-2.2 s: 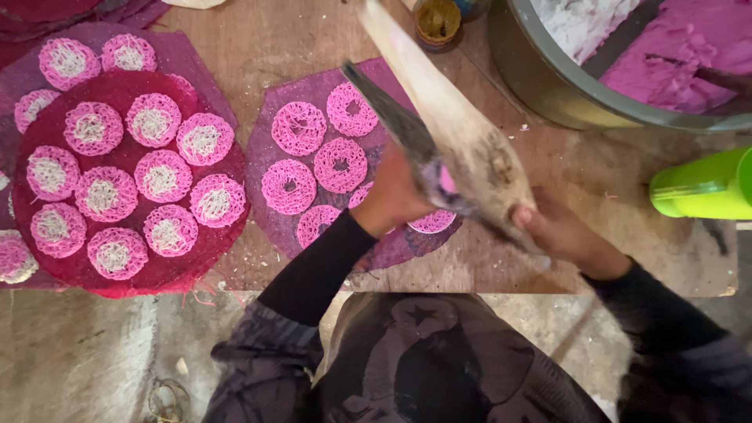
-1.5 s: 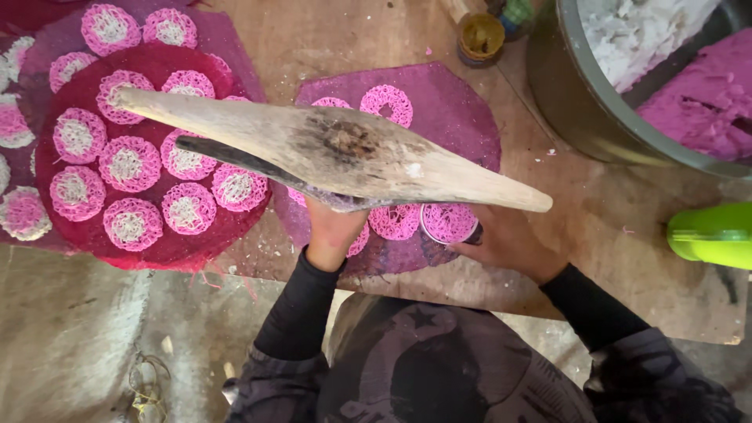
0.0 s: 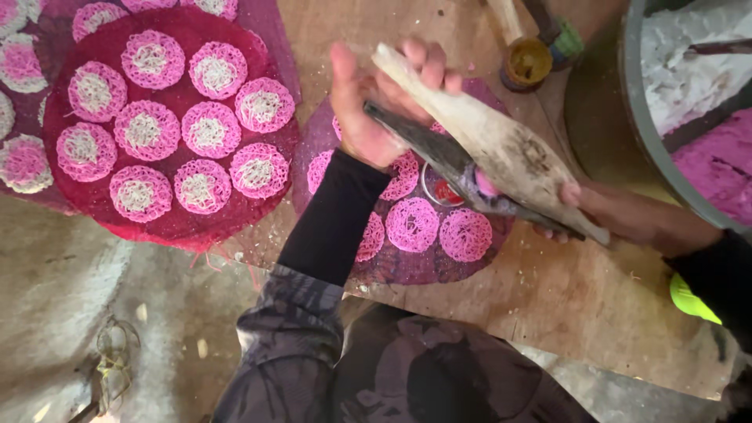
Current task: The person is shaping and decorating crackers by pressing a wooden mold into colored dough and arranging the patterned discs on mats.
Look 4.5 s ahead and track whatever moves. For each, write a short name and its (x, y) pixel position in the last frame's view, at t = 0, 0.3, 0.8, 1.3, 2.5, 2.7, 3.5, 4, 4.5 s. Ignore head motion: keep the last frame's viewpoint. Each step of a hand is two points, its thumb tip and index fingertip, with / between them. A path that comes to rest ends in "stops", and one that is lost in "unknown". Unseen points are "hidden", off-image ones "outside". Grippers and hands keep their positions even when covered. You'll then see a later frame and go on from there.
pale wooden press handle with white plunger: (511, 155) (470, 157) (478, 161) (461, 146) (539, 138) (514, 132) (364, 127) (371, 124) (372, 121)
dark wooden press handle with dough barrel: (464, 179) (436, 177) (448, 182) (418, 155) (495, 139) (469, 126) (342, 172) (350, 170) (354, 169)
left hand: (318, 48)/(399, 68) (345, 59)/(367, 109) (364, 83)/(375, 116) (342, 63)/(352, 99) (453, 179)/(461, 166) (479, 167)/(472, 121) (395, 159)/(378, 124) (382, 144)/(377, 114) (376, 143)/(374, 113)
right hand: (565, 188)/(542, 219) (525, 186)/(530, 211) (528, 186)/(553, 218) (501, 179)/(526, 185) (559, 185)/(544, 199) (537, 185)/(527, 196) (426, 177)/(439, 140) (434, 181)/(447, 146) (460, 207)/(436, 196)

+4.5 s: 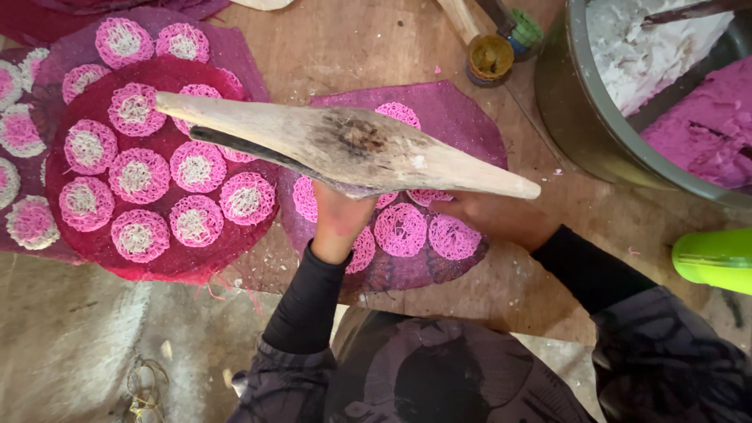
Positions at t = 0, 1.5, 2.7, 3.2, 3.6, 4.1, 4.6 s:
pale wooden press handle with white plunger: (353, 141) (345, 138) (558, 209) (751, 337) (653, 157) (445, 204) (463, 247)
dark wooden press handle with dough barrel: (341, 188) (337, 184) (488, 212) (434, 214) (436, 233) (302, 212) (357, 250)
white ring mold: (430, 188) (436, 187) (476, 124) stops
left hand: (358, 161)/(354, 133) (377, 161)/(354, 131) (479, 210)/(491, 176) (433, 259)/(432, 225) (460, 262)/(466, 224) (348, 196)/(365, 156) (390, 209)/(424, 201)
right hand: (450, 213)/(425, 205) (433, 215)/(436, 160) (636, 10)/(611, 5) (681, 318)/outside outside (673, 173)/(701, 134) (515, 254)/(498, 242)

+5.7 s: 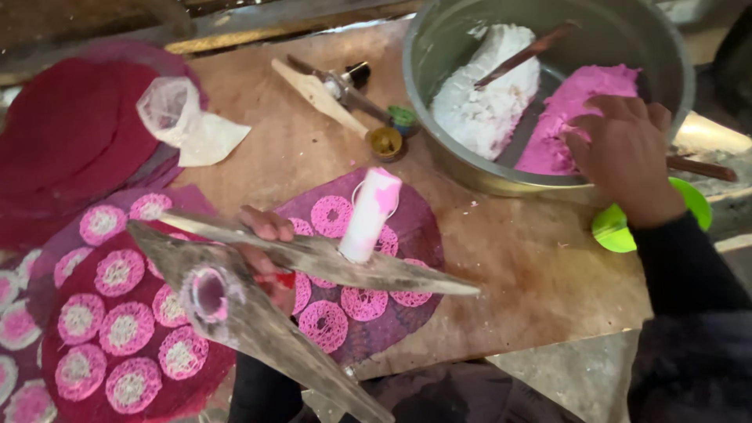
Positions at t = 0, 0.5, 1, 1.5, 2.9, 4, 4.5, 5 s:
pale wooden press handle with white plunger: (343, 264) (262, 264) (269, 267) (250, 273) (187, 324) (328, 185) (329, 180) (328, 176)
dark wooden press handle with dough barrel: (211, 296) (172, 357) (179, 354) (157, 359) outside (367, 231) (366, 225) (363, 223)
purple mesh mat with pink crackers: (350, 264) (350, 264) (350, 265) (369, 289) (343, 250) stops
wooden spatula stick with pink dough: (681, 165) (681, 165) (681, 165) (681, 165) (681, 165) (663, 11) (639, 65) (689, 32)
left hand: (271, 291)/(266, 275) (199, 304)/(196, 283) (230, 292)/(215, 277) (214, 300)/(192, 294) (122, 346)/(98, 344) (309, 186)/(279, 187) (312, 182)/(281, 182) (314, 182)/(282, 180)
right hand: (564, 135)/(575, 131) (479, 231)/(479, 222) (466, 276)/(446, 263) (457, 322)/(460, 316) (436, 146)/(449, 136) (595, 102)/(608, 106) (571, 160)/(571, 160) (610, 115)/(623, 123)

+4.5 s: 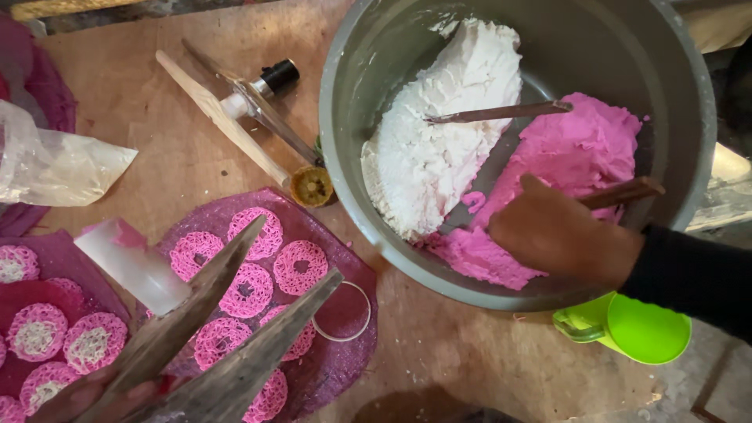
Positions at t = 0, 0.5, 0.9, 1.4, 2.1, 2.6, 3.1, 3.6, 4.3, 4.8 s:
pale wooden press handle with white plunger: (170, 329) (169, 321) (133, 347) (181, 323) (101, 370) (167, 328) (143, 320) outside (118, 403) (129, 391)
dark wooden press handle with dough barrel: (223, 390) (220, 384) (160, 417) (265, 350) (207, 391) (249, 357) (237, 330) outside outside outside
wooden spatula stick with pink dough: (587, 202) (659, 165) (557, 207) (551, 266) (489, 385) outside (380, 398) (585, 279) stops
thin strip of pink dough: hidden hidden hidden hidden outside outside outside outside (388, 381) (435, 380)
left hand: (128, 357)/(86, 352) (134, 353)/(90, 346) (157, 346)/(113, 336) (253, 309)/(209, 308) (211, 362)/(116, 368) (241, 355)/(218, 328) (251, 313)/(184, 313) (126, 419)/(153, 347) (44, 418)/(111, 369) (59, 411)/(126, 380)
right hand: (511, 240)/(511, 240) (561, 192)/(576, 202) (483, 227)/(491, 232) (564, 247)/(552, 227) (482, 354)/(471, 321) outside (373, 389)/(370, 368) (532, 279)/(535, 268) (452, 308)/(435, 306) (461, 325)/(455, 318)

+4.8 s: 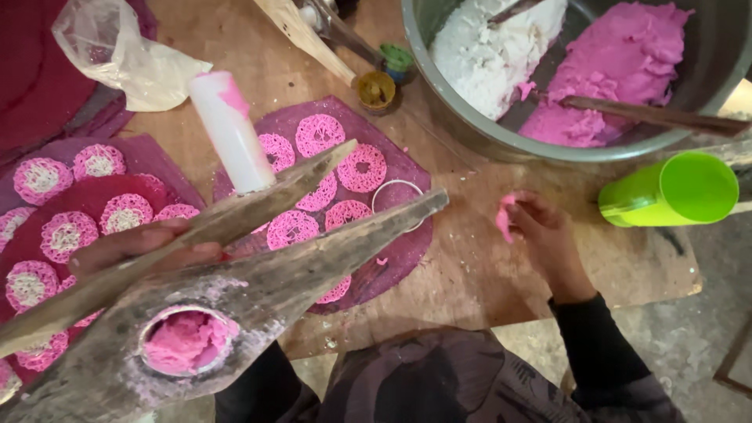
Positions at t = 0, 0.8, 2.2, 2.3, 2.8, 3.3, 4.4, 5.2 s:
pale wooden press handle with white plunger: (211, 233) (206, 237) (201, 235) (201, 234) (207, 244) (209, 243) (354, 269) (453, 202)
dark wooden press handle with dough barrel: (184, 341) (152, 366) (141, 367) (144, 365) (159, 366) (177, 370) (205, 243) (374, 262)
thin strip of pink dough: (505, 216) (476, 238) (476, 238) (476, 238) (450, 212) hidden hidden hidden
left hand: (156, 234)/(207, 224) (126, 250)/(167, 240) (104, 273)/(136, 255) (111, 281)/(131, 256) (141, 281)/(149, 257) (153, 291)/(152, 271) (249, 291)/(252, 262) (407, 276)/(396, 246)
right hand: (512, 208)/(505, 204) (493, 244)/(494, 237) (513, 221)/(520, 202) (487, 242)/(491, 216) (445, 218)/(441, 204) (503, 195)/(493, 180) (400, 219)/(367, 217) (456, 273)/(474, 175)

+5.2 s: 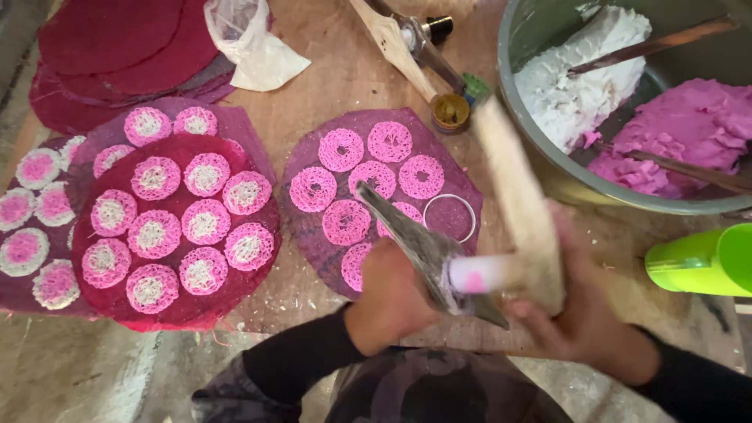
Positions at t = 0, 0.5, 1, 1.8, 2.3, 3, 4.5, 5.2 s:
pale wooden press handle with white plunger: (529, 229) (500, 212) (506, 182) (476, 196) (495, 201) (464, 202) (325, 177) (330, 173)
dark wooden press handle with dough barrel: (437, 268) (448, 249) (472, 217) (441, 211) (465, 216) (438, 222) (325, 225) (330, 218)
left hand: (466, 289)/(462, 258) (452, 274)/(433, 255) (337, 126)/(411, 96) (361, 120)/(380, 152) (387, 129)/(396, 155) (359, 138)/(370, 161) (368, 205)/(346, 183) (373, 205)/(352, 182)
right hand: (515, 298)/(557, 208) (538, 305)/(488, 278) (573, 216)/(543, 248) (531, 225)/(529, 242) (541, 223)/(550, 250) (506, 221)/(531, 245) (423, 226)/(421, 201) (445, 211)/(448, 192)

